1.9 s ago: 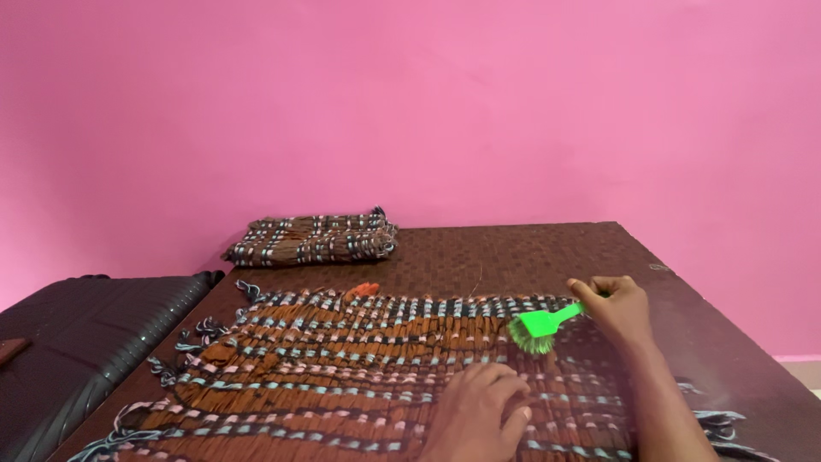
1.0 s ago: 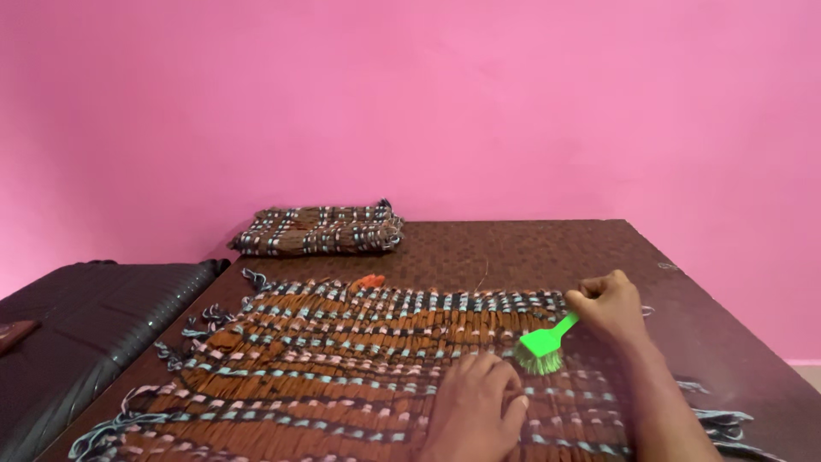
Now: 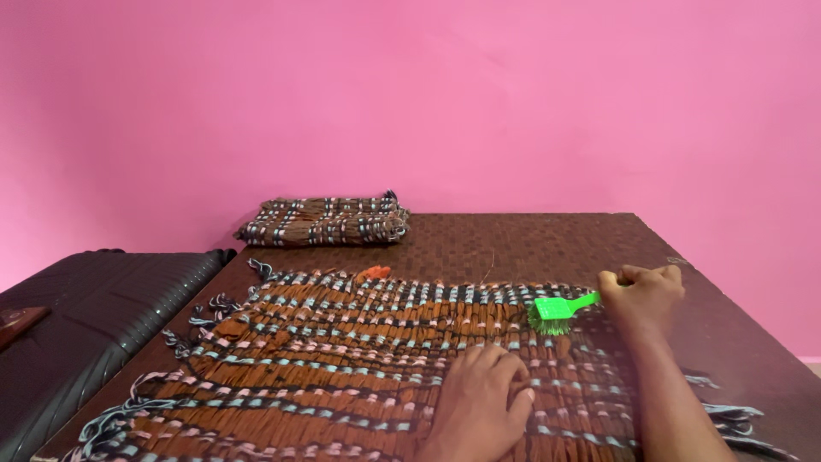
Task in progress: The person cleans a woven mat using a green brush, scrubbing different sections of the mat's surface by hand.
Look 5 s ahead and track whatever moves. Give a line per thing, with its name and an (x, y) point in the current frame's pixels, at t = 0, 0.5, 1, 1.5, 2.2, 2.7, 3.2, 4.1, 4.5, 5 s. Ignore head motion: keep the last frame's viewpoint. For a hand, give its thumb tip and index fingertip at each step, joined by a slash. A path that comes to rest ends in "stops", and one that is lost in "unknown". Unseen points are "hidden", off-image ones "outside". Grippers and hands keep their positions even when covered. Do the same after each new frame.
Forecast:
green scrub brush: (561, 309) (562, 303) (564, 297) (560, 321) (544, 341) (546, 325) (552, 314) (562, 298) (569, 293) (570, 323)
left hand: (529, 396)/(517, 380) (527, 395)/(519, 380) (528, 399)/(519, 378) (527, 398)/(516, 381) (517, 390)/(504, 385) (518, 392)/(503, 382) (519, 394)/(504, 385) (522, 401)/(508, 390) (521, 403)/(509, 386) (520, 395)/(495, 383)
right hand: (610, 275)/(620, 274) (616, 272)/(625, 275) (619, 272)/(625, 282) (596, 279)/(596, 290) (563, 293)/(573, 302) (579, 282)/(589, 288) (594, 274)/(604, 270) (616, 265)/(621, 281) (623, 264)/(628, 281) (600, 275)/(607, 280)

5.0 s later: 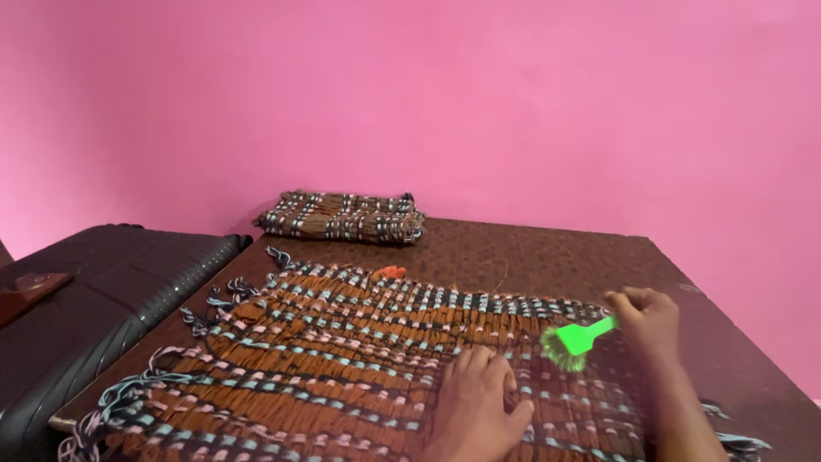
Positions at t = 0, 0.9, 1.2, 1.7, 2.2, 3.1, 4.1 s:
green scrub brush: (579, 339) (545, 344) (545, 342) (549, 342) (554, 324) (566, 308) (569, 287)
left hand: (530, 405)/(505, 390) (523, 404)/(514, 387) (522, 400)/(519, 374) stops
right hand: (613, 293)/(619, 299) (574, 295)/(583, 293) (562, 306)/(580, 326) (572, 336)/(586, 334) (577, 321)/(592, 317) (591, 311)/(607, 312) (586, 295)/(614, 288)

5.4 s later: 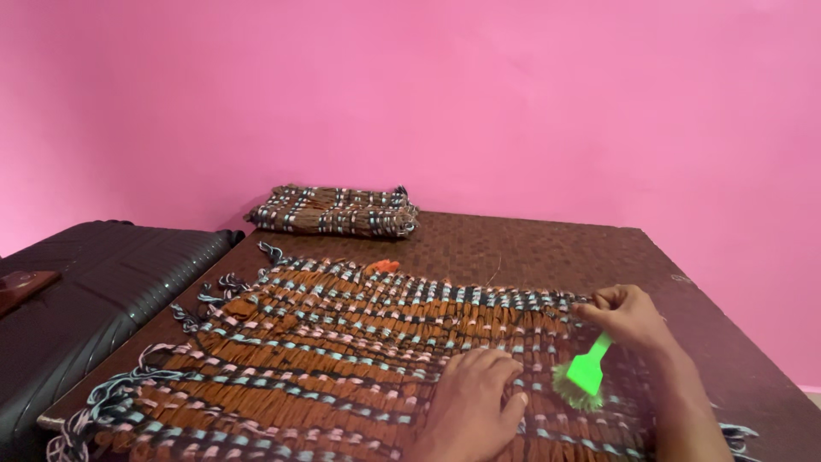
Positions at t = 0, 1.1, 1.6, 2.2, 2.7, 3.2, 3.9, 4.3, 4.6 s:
green scrub brush: (588, 368) (587, 338) (592, 326) (593, 311) (607, 352) (594, 373) (591, 340) (593, 325) (595, 318)
left hand: (522, 397)/(515, 371) (521, 397)/(514, 367) (520, 397)/(512, 367) (519, 397)/(516, 364) (548, 432)/(549, 401) (547, 429)/(550, 398) (547, 432)/(550, 402) (536, 422)/(550, 402) (541, 428)/(548, 403)
right hand: (581, 312)/(618, 322) (618, 288)/(633, 315) (638, 280)/(641, 305) (646, 276)/(650, 309) (613, 285)/(625, 313) (582, 307)/(616, 327) (629, 285)/(638, 315) (655, 285)/(647, 310) (662, 287)/(651, 311)

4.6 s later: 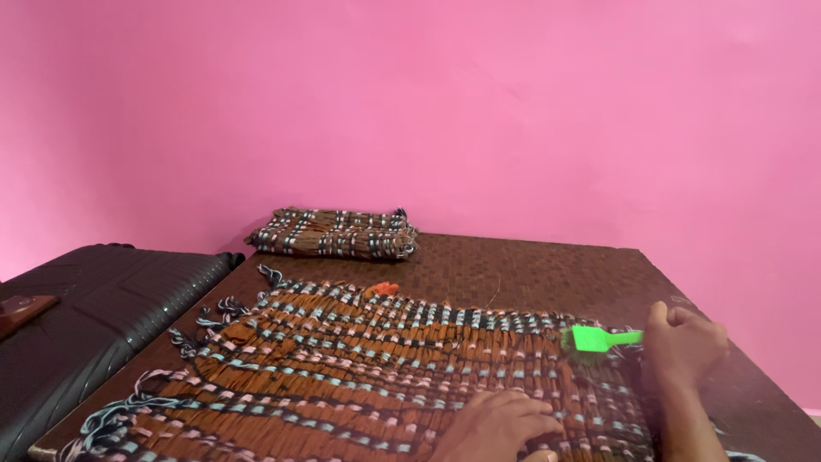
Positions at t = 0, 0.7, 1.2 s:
green scrub brush: (599, 340) (602, 401) (594, 372)
right hand: (665, 308)/(655, 334) (588, 346)/(612, 354) (610, 319)/(632, 344)

